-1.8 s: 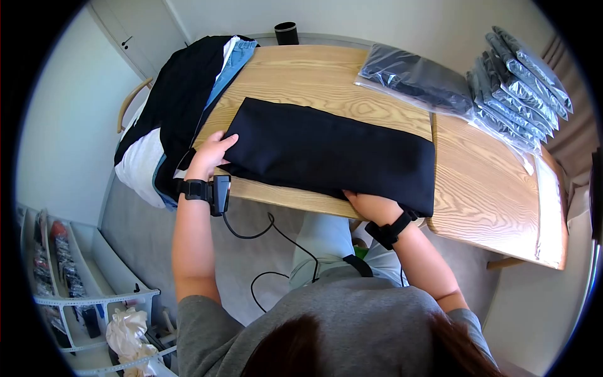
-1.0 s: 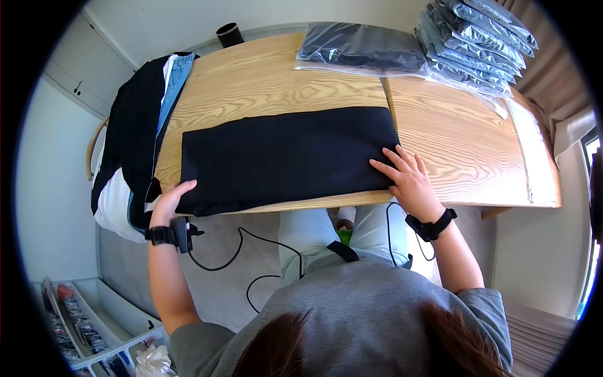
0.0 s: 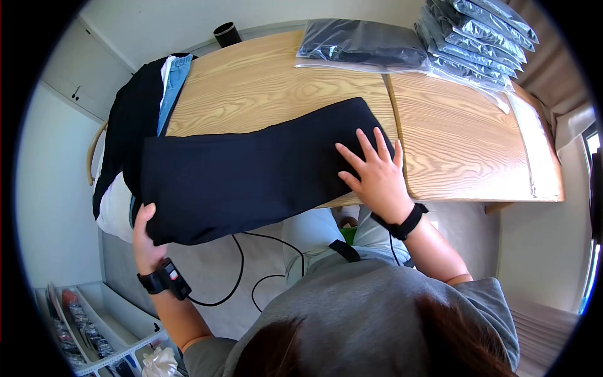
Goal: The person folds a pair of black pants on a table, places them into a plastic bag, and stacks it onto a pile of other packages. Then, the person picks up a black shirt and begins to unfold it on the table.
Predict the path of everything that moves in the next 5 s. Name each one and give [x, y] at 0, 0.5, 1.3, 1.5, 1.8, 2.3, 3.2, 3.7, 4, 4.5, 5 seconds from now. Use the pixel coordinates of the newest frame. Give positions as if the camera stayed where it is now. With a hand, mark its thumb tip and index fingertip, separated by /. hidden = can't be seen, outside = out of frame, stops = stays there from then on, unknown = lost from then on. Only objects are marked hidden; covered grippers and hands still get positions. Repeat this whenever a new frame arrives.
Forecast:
black pants: [269, 177] [303, 144] [312, 147] [315, 150] [311, 147] [316, 130] [320, 151] [337, 135] stops
clear plastic zip bag: [537, 146] [537, 146] [537, 146] [537, 146] [537, 146] [537, 146] [537, 146] [537, 146] [537, 146] [540, 147] [566, 127]
left hand: [146, 203]/[160, 190] [318, 128]/[308, 119] [353, 160]/[345, 137] [370, 180]/[367, 143] [372, 206]/[381, 183] [334, 208]/[311, 187] [306, 198]/[308, 163] [314, 203]/[309, 164] [345, 188]/[338, 152] [350, 186]/[353, 149] [343, 183]/[341, 149]
right hand: [343, 171]/[341, 144] [360, 137]/[350, 134] [369, 124]/[354, 132] [371, 118]/[354, 128] [351, 132]/[343, 119] [340, 108]/[326, 89] [355, 184]/[346, 156] [468, 137]/[466, 120] [535, 161]/[533, 160] [540, 171]/[540, 174] [563, 156]/[561, 155]

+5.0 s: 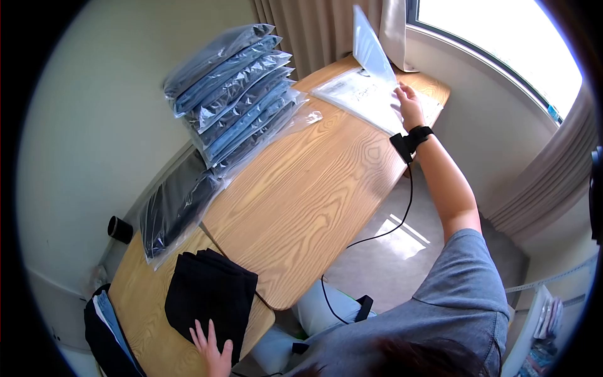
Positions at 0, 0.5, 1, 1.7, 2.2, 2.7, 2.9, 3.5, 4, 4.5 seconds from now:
black pants: [210, 299] [210, 299] [210, 299] [210, 299] [218, 298] [218, 291] [224, 272] [280, 254] [267, 267] [272, 271]
clear plastic zip bag: [374, 55] [220, 288] [215, 311] [205, 294] [188, 317] [186, 322] [186, 324] [179, 353] [166, 340] [167, 344]
left hand: [229, 341]/[210, 321] [221, 344]/[207, 328] [211, 365]/[194, 348] [148, 323]/[158, 320] [139, 344]/[146, 339] [143, 352]/[150, 347] [144, 354]/[151, 349] outside [210, 366]/[187, 358] [211, 376]/[202, 374]
right hand: [396, 85]/[393, 86] [186, 341]/[187, 337] [211, 355]/[204, 351] [261, 264]/[262, 247] [238, 300]/[237, 300] [217, 286]/[212, 285] [233, 274]/[224, 267] [327, 239]/[305, 231] [312, 255]/[286, 246] [313, 259]/[290, 249]

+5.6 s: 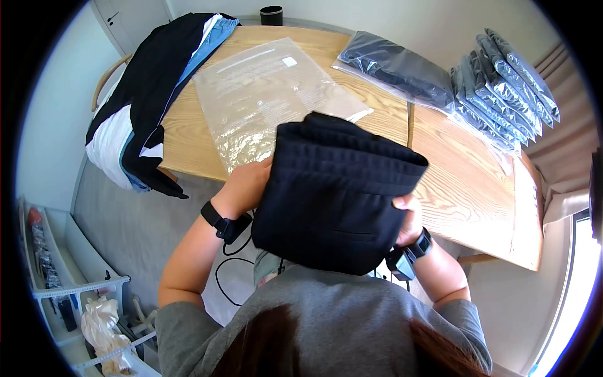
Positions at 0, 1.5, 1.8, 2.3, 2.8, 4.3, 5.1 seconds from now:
black pants: [337, 193] [309, 191] [309, 190] [315, 184] [314, 168] [296, 126] [298, 127]
clear plastic zip bag: [273, 104] [273, 99] [273, 97] [302, 88] [293, 90] [278, 87] [271, 94]
left hand: [273, 182]/[287, 157] [238, 158]/[272, 124] [287, 129]/[310, 112] [259, 146]/[312, 132] [246, 175]/[271, 159] [247, 170]/[264, 142] [240, 174]/[227, 152]
right hand: [394, 200]/[368, 172] [338, 160]/[327, 165] [335, 159]/[327, 164] [344, 150]/[332, 156] [354, 136]/[336, 140] [330, 122]/[325, 114] [277, 172]/[256, 149]

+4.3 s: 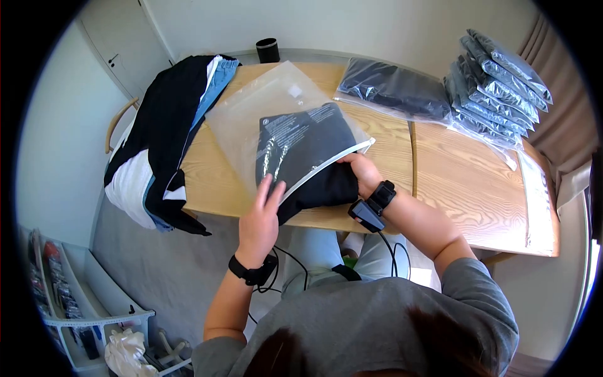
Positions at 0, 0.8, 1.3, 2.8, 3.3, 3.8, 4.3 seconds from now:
black pants: [307, 160] [305, 164] [294, 143] [266, 150] [243, 137] [252, 130] [232, 136]
clear plastic zip bag: [287, 130] [282, 135] [278, 134] [270, 151] [264, 161] [264, 162] [263, 168]
left hand: [269, 207]/[281, 182] [262, 212]/[248, 192] [276, 203]/[262, 176] [273, 234]/[253, 205] [267, 250]/[253, 221] [262, 255]/[253, 227] [254, 266]/[245, 238]
right hand: [338, 155]/[333, 147] [296, 206]/[275, 188] [278, 180]/[268, 149] [267, 171]/[258, 179] [250, 154]/[244, 156] [254, 158]/[250, 156] [263, 193]/[256, 186]

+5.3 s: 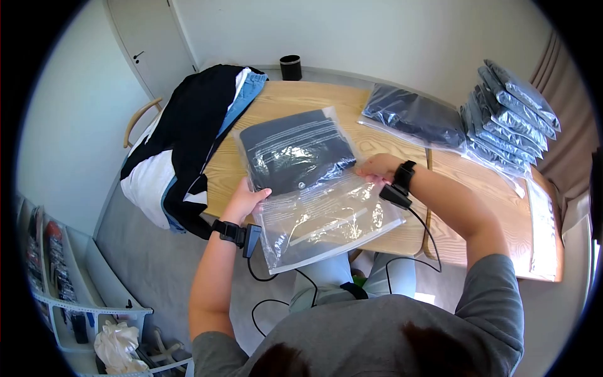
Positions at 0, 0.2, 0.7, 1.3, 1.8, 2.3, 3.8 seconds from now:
black pants: [297, 152] [332, 165] [356, 180] [364, 168] [389, 138] [376, 189] [375, 203]
clear plastic zip bag: [316, 188] [344, 205] [359, 225] [379, 118] [401, 105] [379, 202] [377, 214]
left hand: [270, 189]/[261, 179] [296, 199]/[284, 188] [298, 238]/[307, 216] [283, 67]/[296, 83] [302, 100]/[319, 109] [308, 225]/[311, 224] [309, 216]/[312, 234]
right hand: [356, 170]/[363, 175] [392, 193]/[394, 197] [425, 234]/[431, 208] [481, 107]/[464, 107] [489, 131]/[474, 135] [441, 234]/[429, 240] [447, 215]/[439, 236]

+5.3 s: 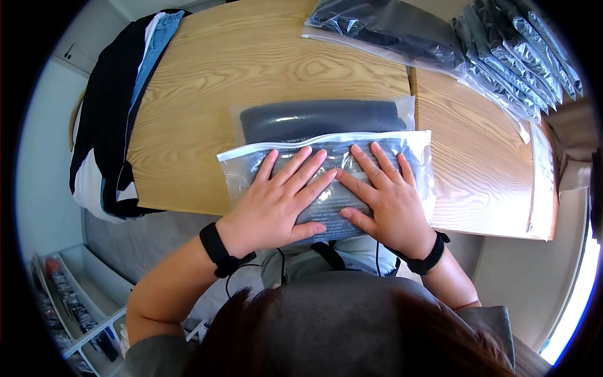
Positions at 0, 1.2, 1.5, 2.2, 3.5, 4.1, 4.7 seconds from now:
black pants: [325, 160] [325, 160] [325, 160] [325, 160] [334, 188] [310, 105] [313, 176]
clear plastic zip bag: [327, 170] [334, 171] [331, 177] [326, 160] [339, 192] [312, 107] [317, 186]
left hand: [322, 227]/[331, 168] [321, 225]/[328, 170] [313, 242]/[321, 188] [312, 232]/[319, 172] [209, 201]/[202, 172] [236, 139]/[225, 128] [241, 187]/[224, 139]
right hand: [347, 208]/[342, 170] [347, 209]/[347, 177] [345, 213]/[350, 184] [356, 202]/[353, 165] [426, 238]/[471, 167] [395, 141]/[403, 123] [394, 189]/[408, 146]

